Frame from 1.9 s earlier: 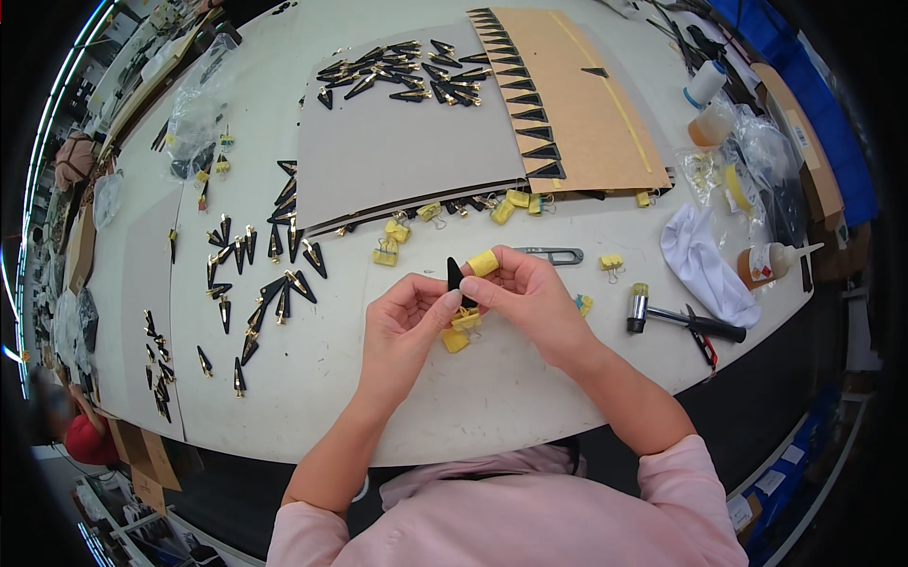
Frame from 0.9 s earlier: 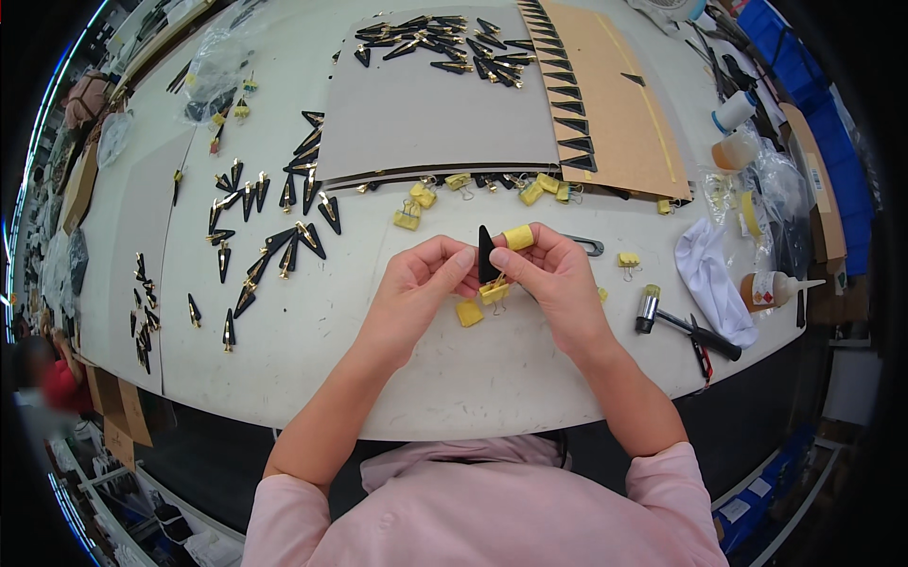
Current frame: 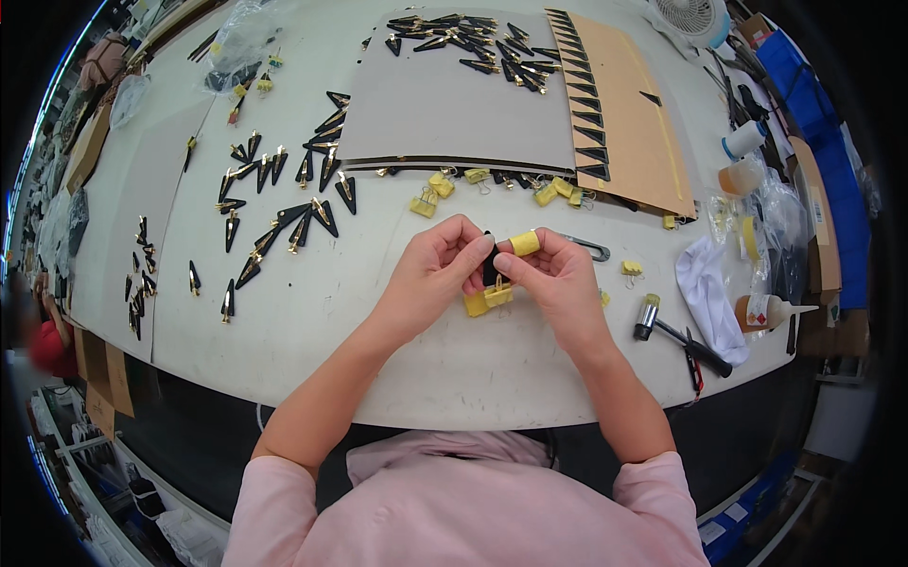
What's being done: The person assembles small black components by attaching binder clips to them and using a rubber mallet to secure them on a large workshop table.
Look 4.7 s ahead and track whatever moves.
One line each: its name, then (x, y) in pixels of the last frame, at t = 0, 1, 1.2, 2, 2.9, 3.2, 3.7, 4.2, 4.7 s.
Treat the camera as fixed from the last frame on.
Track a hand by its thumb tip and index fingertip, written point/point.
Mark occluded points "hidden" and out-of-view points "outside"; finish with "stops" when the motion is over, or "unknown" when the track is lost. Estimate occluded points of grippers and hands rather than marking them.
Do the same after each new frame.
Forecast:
black triangular hair clip: (490, 261) (492, 248) (493, 251) (497, 259) (511, 289) (493, 281) (484, 276) (481, 289) (485, 278)
yellow padded binder clip: (498, 296) (489, 283) (489, 291) (492, 300) (507, 332) (492, 324) (482, 317) (485, 325) (492, 320)
left hand: (491, 241)/(488, 258) (478, 252)/(485, 260) (487, 273)/(484, 273) (490, 271)/(487, 277) (484, 315)/(498, 301) (481, 311)/(485, 304) (471, 302)/(471, 294) (476, 312)/(475, 304) (481, 300)/(476, 299)
right hand: (501, 258)/(504, 249) (500, 257)/(503, 248) (502, 262)/(502, 254) (517, 253)/(505, 256) (519, 305)/(511, 283) (512, 297)/(499, 278) (512, 305)/(498, 291) (501, 320)/(507, 309) (506, 294)/(502, 287)

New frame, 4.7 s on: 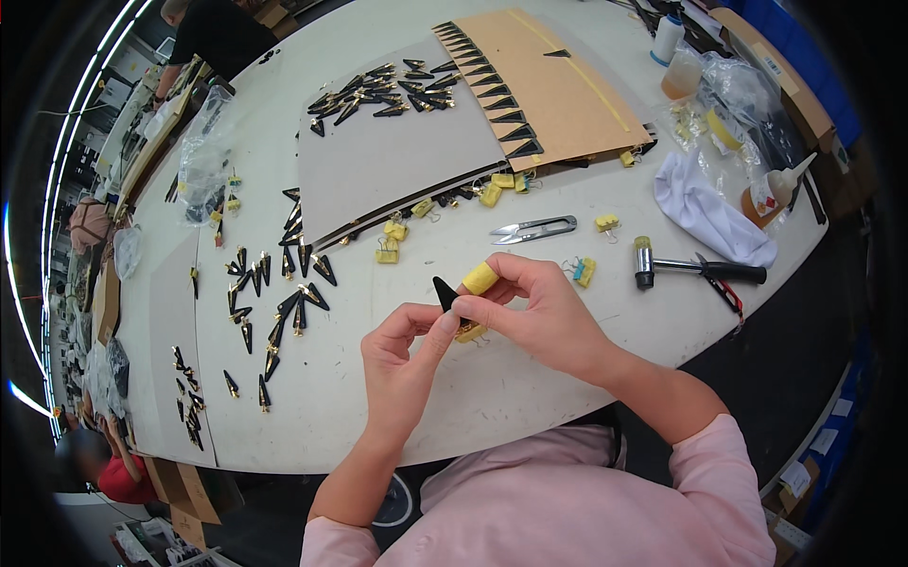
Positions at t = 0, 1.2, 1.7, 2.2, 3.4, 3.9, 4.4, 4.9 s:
black triangular hair clip: (447, 296) (455, 286) stops
left hand: (452, 318)/(451, 319) (458, 307)/(452, 310) (458, 303)/(456, 310) (462, 306)/(459, 311) (459, 299)/(460, 302) (459, 302)/(459, 305) (455, 298)/(455, 305) (458, 307)/(458, 313)
right hand: (467, 303)/(467, 298) (474, 289)/(478, 279) (475, 284)/(474, 284) (471, 283)/(471, 285) (466, 279)/(465, 278) (465, 278)/(466, 280) (468, 270)/(464, 284) (467, 289)/(473, 288)

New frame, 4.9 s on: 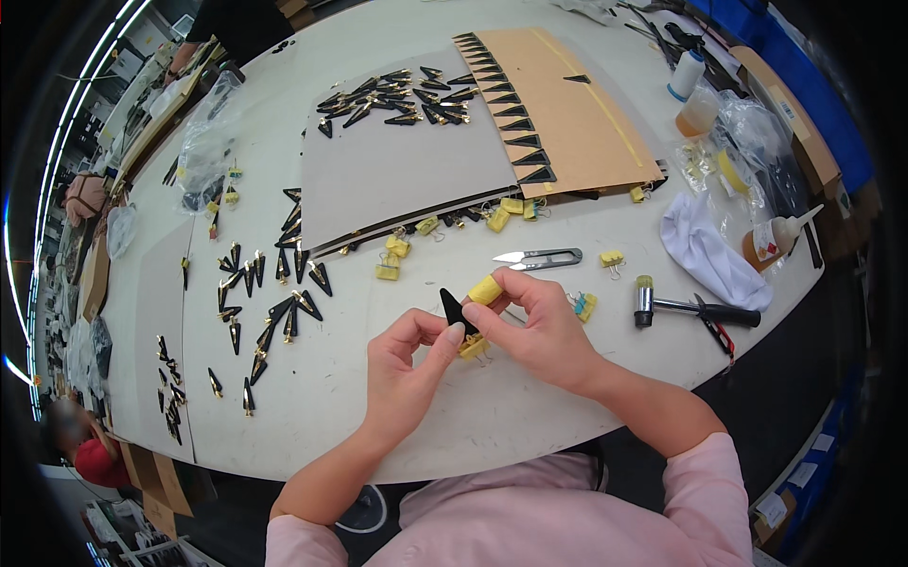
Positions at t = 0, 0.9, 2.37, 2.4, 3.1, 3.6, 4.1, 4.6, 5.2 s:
black triangular hair clip: (455, 310) (447, 309) (449, 325) (450, 326) (449, 319) (450, 324) (448, 322) (442, 320) (442, 332)
left hand: (458, 333)/(457, 338) (447, 327)/(445, 318) (443, 328)/(440, 313) (443, 329)/(440, 313) (433, 317)/(440, 302) (432, 312)/(441, 303) (439, 318)/(443, 300) (451, 330)/(446, 302) (418, 306)/(428, 304)
right hand: (470, 316)/(475, 315) (470, 328)/(476, 314) (472, 342)/(482, 320) (471, 343)/(483, 320) (470, 337)/(484, 316) (469, 339)/(482, 318) (470, 336)/(482, 318) (470, 339)/(482, 321) (463, 343)/(468, 329)

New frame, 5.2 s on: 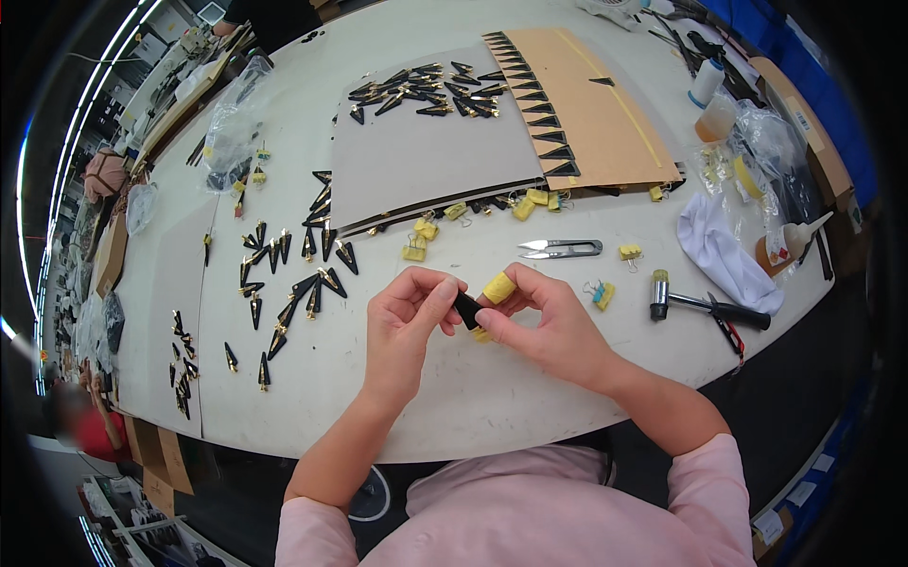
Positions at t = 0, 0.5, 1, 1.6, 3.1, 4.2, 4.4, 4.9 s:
black triangular hair clip: (467, 309) (461, 280) (448, 281) (454, 285) (465, 297) (478, 306) stops
yellow padded binder clip: (482, 335) (481, 307) (480, 310) (483, 311) (536, 270) stops
left hand: (446, 282)/(455, 282) (455, 281)/(453, 281) (435, 279)/(444, 265) (424, 283)/(424, 275) (443, 286)/(455, 303) (466, 302)/(470, 295) (466, 303)/(471, 298) (470, 303)/(471, 286)
right hand: (486, 321)/(492, 308) (493, 281)/(487, 279) (488, 329)/(490, 333) (492, 323)/(487, 336) (482, 314)/(493, 316) (491, 300)/(492, 294) (485, 299)/(486, 296) (489, 300)/(489, 288)

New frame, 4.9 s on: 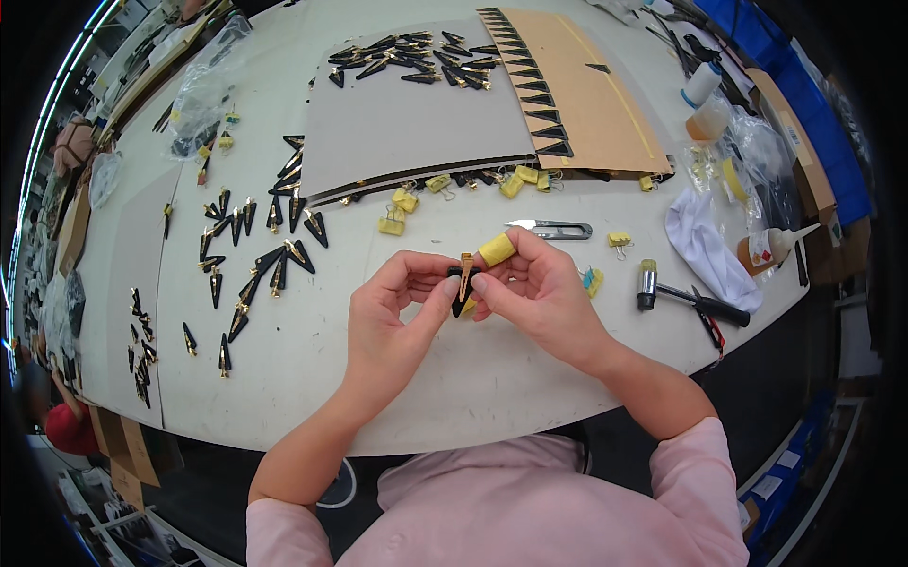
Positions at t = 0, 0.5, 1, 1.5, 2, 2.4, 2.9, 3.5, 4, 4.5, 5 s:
black triangular hair clip: (463, 286) (465, 290) (460, 295) (443, 337) (429, 361) (429, 366) (448, 366) (483, 357) (470, 385) (416, 455) (431, 452)
left hand: (457, 284)/(457, 266) (459, 283)/(459, 271) (450, 279)/(453, 276) (414, 315)/(431, 322) (416, 350)/(424, 340) (413, 353)/(420, 352) (429, 351)/(434, 353) (463, 362)/(467, 347) (465, 397)/(469, 373) (414, 465)/(422, 454) (429, 464)/(439, 456)
right hand: (478, 281)/(477, 268) (481, 273)/(486, 275) (471, 290)/(472, 280) (454, 328)/(457, 318) (443, 353)/(443, 341) (432, 344)/(441, 348) (461, 370)/(460, 353) (500, 362)/(502, 342) (495, 382)/(490, 357) (686, 298)/(690, 272) (654, 289)/(651, 270)

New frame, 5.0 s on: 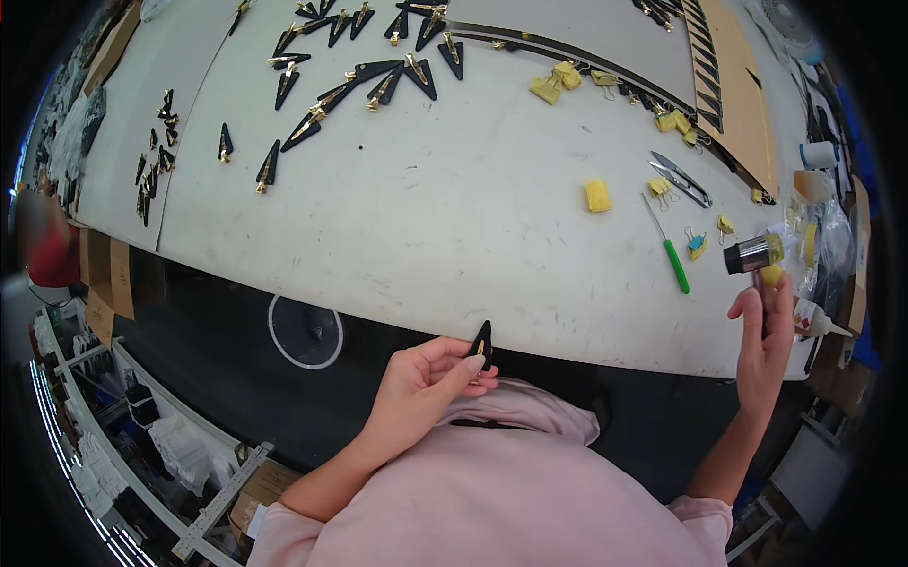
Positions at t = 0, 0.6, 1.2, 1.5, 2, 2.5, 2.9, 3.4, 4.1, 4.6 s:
black triangular hair clip: (482, 346) (492, 348) (556, 315) (557, 312) (558, 314) (564, 313) (569, 312) (577, 307) (575, 305) (575, 299)
rubber mallet: (762, 295) (552, 350) (634, 335) (635, 332) (637, 342) (634, 353) (644, 333) stops
left hand: (478, 360)/(488, 353) (484, 364)/(494, 345) (525, 341)/(537, 312) (553, 338)/(553, 315) (557, 341)/(554, 318) (557, 326)/(557, 323) (561, 320)/(560, 316) (571, 307)/(563, 314) (566, 291)/(566, 290) (554, 290)/(563, 284)
right hand: (753, 287)/(753, 270) (506, 362)/(513, 324) (578, 333)/(574, 301) (587, 325)/(575, 291) (583, 336)/(576, 305) (583, 336)/(585, 310) (596, 313)/(579, 309) (602, 300)/(589, 297) (598, 312)/(586, 296) (595, 303)/(591, 291)

